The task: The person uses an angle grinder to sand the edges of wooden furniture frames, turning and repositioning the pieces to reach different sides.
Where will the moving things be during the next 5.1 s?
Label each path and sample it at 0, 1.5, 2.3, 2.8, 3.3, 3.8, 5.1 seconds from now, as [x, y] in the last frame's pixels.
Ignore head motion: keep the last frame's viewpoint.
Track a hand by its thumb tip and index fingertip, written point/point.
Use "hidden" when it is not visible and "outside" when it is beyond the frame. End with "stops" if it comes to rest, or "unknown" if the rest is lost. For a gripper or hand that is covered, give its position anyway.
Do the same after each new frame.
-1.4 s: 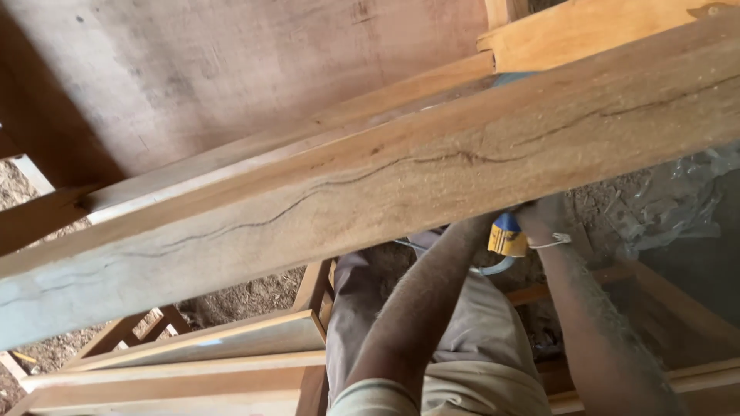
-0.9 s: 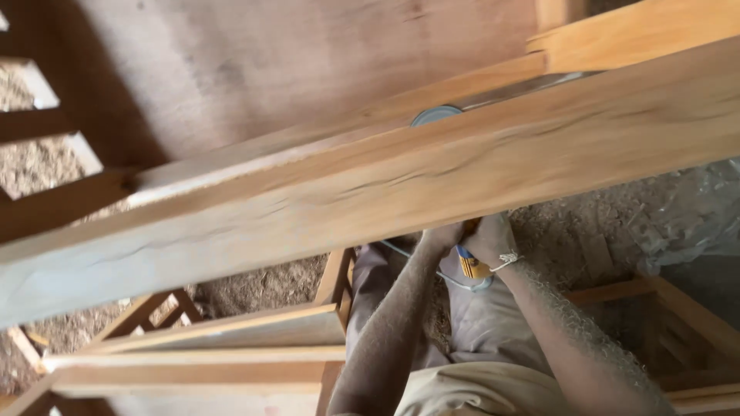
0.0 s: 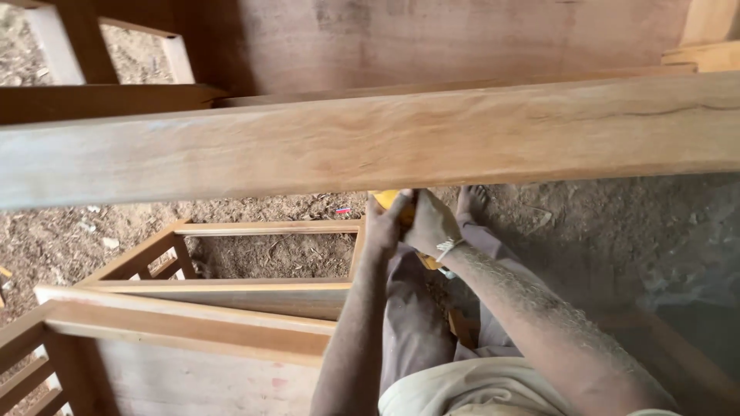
yellow angle grinder: [393, 202] [225, 189] [545, 257] [481, 246] [563, 269] [586, 253] [613, 184]
left hand: [411, 192]/[404, 183] [237, 188]/[243, 175] [557, 229]/[553, 215] [518, 222]/[517, 207] [561, 221]/[558, 205] [546, 207]/[540, 189] [637, 213]/[598, 173]
right hand: [401, 226]/[411, 194] [252, 220]/[249, 171] [537, 237]/[547, 216] [490, 229]/[501, 207] [560, 237]/[569, 222] [574, 228]/[583, 213] [585, 205]/[614, 179]

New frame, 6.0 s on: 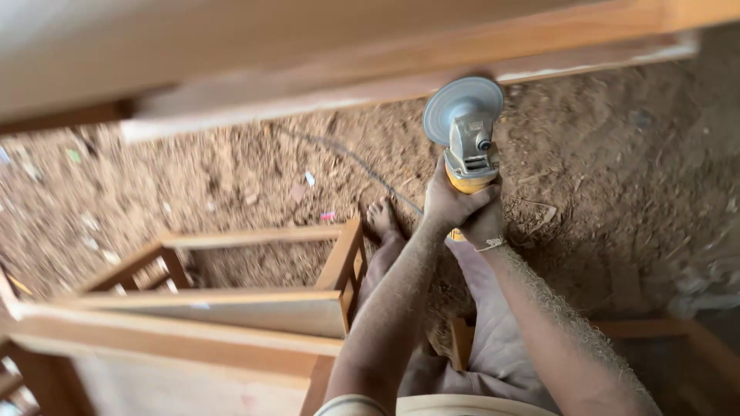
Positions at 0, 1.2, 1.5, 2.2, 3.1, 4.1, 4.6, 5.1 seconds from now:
yellow angle grinder: [469, 165] [181, 184] [178, 191] [168, 199] [375, 162] [450, 186] [487, 163] [646, 141]
left hand: [496, 192]/[461, 157] [181, 188]/[188, 165] [177, 196]/[185, 171] [169, 202]/[183, 180] [402, 185]/[376, 153] [479, 213]/[449, 188] [514, 189]/[482, 158] [660, 184]/[615, 135]
right hand: [481, 185]/[472, 166] [229, 203]/[195, 163] [219, 215]/[183, 169] [215, 225]/[187, 178] [360, 206]/[373, 166] [475, 195]/[454, 185] [496, 175]/[483, 155] [632, 169]/[633, 148]

